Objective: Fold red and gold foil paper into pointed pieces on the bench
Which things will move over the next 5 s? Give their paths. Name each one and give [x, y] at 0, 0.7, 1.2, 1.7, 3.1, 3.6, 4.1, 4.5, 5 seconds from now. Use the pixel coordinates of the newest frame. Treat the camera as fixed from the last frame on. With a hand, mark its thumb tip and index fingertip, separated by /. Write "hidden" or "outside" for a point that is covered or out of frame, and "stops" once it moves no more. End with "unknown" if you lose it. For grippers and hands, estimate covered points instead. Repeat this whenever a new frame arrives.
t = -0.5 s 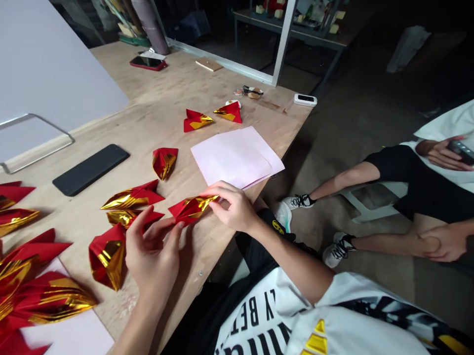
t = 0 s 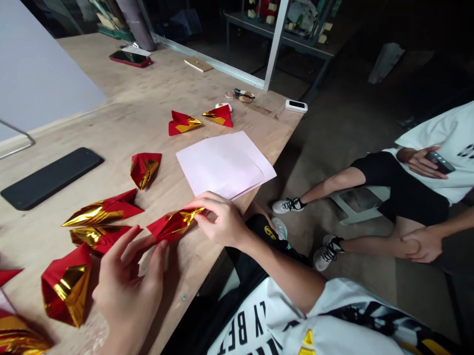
red and gold folded foil paper piece: [173, 224] [174, 223] [174, 223] [174, 229] [178, 226] [176, 225] [172, 229] [182, 232] [142, 259]
red and gold folded foil paper piece: [220, 115] [220, 115] [220, 115] [220, 115] [220, 115] [220, 115] [215, 116] [203, 123] [181, 241]
left hand: [166, 244]/[132, 228] [170, 243]/[136, 225] [169, 247]/[139, 229] [168, 250]/[143, 231] [163, 249]/[135, 227] [155, 248]/[151, 234] [154, 250]/[159, 241] [163, 249]/[169, 243] [105, 286]/[132, 238]

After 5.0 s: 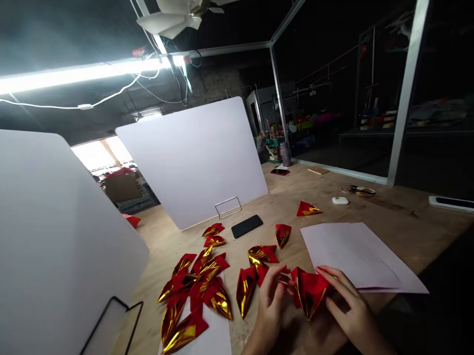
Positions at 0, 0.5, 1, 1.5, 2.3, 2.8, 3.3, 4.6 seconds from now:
red and gold folded foil paper piece: [293, 282] [297, 286] [301, 280] [311, 284] [315, 278] [312, 278] stops
red and gold folded foil paper piece: [310, 292] [316, 306] [316, 294] [326, 309] [323, 316] [320, 314] [322, 319] [315, 323]
left hand: [282, 282]/[287, 267] [296, 293]/[293, 272] [297, 289]/[294, 273] [301, 297]/[295, 280] [307, 295]/[307, 288] [305, 292]/[302, 287] [310, 295]/[306, 310] [303, 297]/[308, 298]
right hand: [331, 294]/[318, 274] [336, 304]/[318, 277] [334, 294]/[328, 268] [339, 303]/[325, 273] [331, 297]/[321, 292] [322, 285]/[315, 284] [325, 288]/[317, 288] [315, 297]/[314, 305]

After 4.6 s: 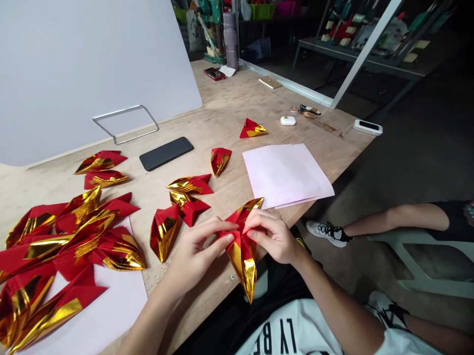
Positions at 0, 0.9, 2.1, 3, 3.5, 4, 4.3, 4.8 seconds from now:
red and gold folded foil paper piece: [243, 212] [247, 212] [253, 207] [252, 222] [254, 230] [246, 240] [243, 232] [244, 235]
red and gold folded foil paper piece: [244, 260] [245, 256] [233, 222] [293, 203] [287, 209] [282, 215] [277, 211] [267, 220]
left hand: [233, 236]/[239, 232] [239, 238]/[237, 223] [217, 231]/[225, 219] [238, 242]/[251, 219] [243, 252]/[260, 232] [254, 255]/[251, 229] [244, 240]/[254, 220] [245, 242]/[254, 223]
right hand: [247, 232]/[245, 239] [249, 231]/[246, 237] [251, 228]/[242, 226] [306, 212]/[307, 206] unknown

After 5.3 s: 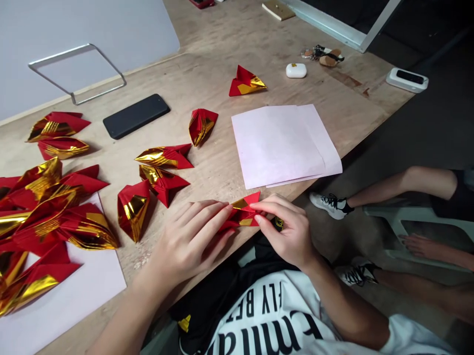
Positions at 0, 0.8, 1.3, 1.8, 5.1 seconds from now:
red and gold folded foil paper piece: [224, 227] [226, 217] [233, 216] [226, 215] [219, 233]
red and gold folded foil paper piece: [244, 210] [246, 212] [246, 208] [244, 204] [221, 220]
left hand: [228, 231]/[234, 211] [227, 224]/[236, 198] [233, 230]/[240, 202] [219, 223]/[226, 201] [217, 233]/[223, 221]
right hand: [260, 215]/[249, 210] [260, 218]/[246, 212] [252, 216]/[239, 210] [255, 214]/[243, 208] [215, 240]/[216, 224]

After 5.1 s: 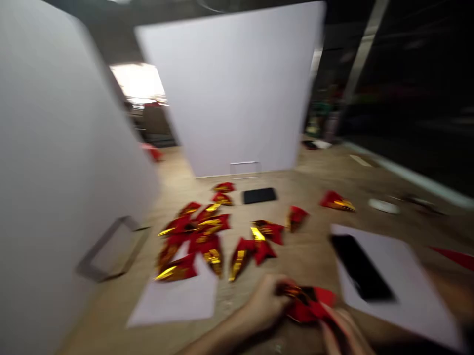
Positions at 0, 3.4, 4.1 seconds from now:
red and gold folded foil paper piece: [298, 312] [294, 294] [301, 296]
red and gold folded foil paper piece: [314, 299] [312, 289] [312, 288]
left hand: [297, 310]/[303, 303] [297, 290]/[296, 284] [304, 298]/[303, 286]
right hand: [305, 314]/[310, 300] [334, 317]/[317, 293] [330, 315]/[327, 298]

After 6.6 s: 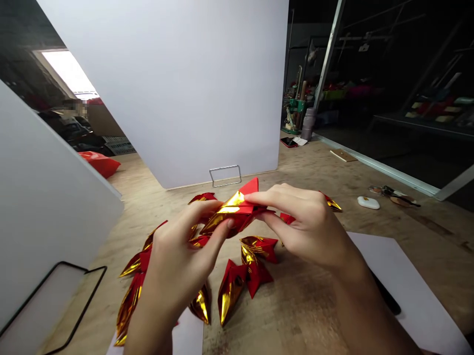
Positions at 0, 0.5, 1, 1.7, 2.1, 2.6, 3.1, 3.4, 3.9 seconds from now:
red and gold folded foil paper piece: [228, 224] [226, 215] [235, 213] [225, 222] [222, 224] [226, 219] [224, 215] [226, 219] [230, 230]
red and gold folded foil paper piece: [238, 203] [237, 194] [239, 197] [229, 198] [228, 201] [231, 199] [232, 195] [226, 199] hidden
left hand: [230, 220]/[226, 209] [224, 214]/[211, 202] [229, 221]/[238, 216] [216, 212]/[214, 194] [218, 210]/[219, 204] [220, 211]/[220, 209] [224, 210]/[215, 204] [222, 214]/[215, 215] [227, 222]/[223, 216]
right hand: [264, 208]/[243, 203] [262, 205]/[246, 191] [258, 204]/[247, 185] [262, 207]/[242, 194] [255, 210]/[238, 190] [258, 209]/[239, 190] [262, 201]/[237, 181] [260, 212]/[237, 191] unknown

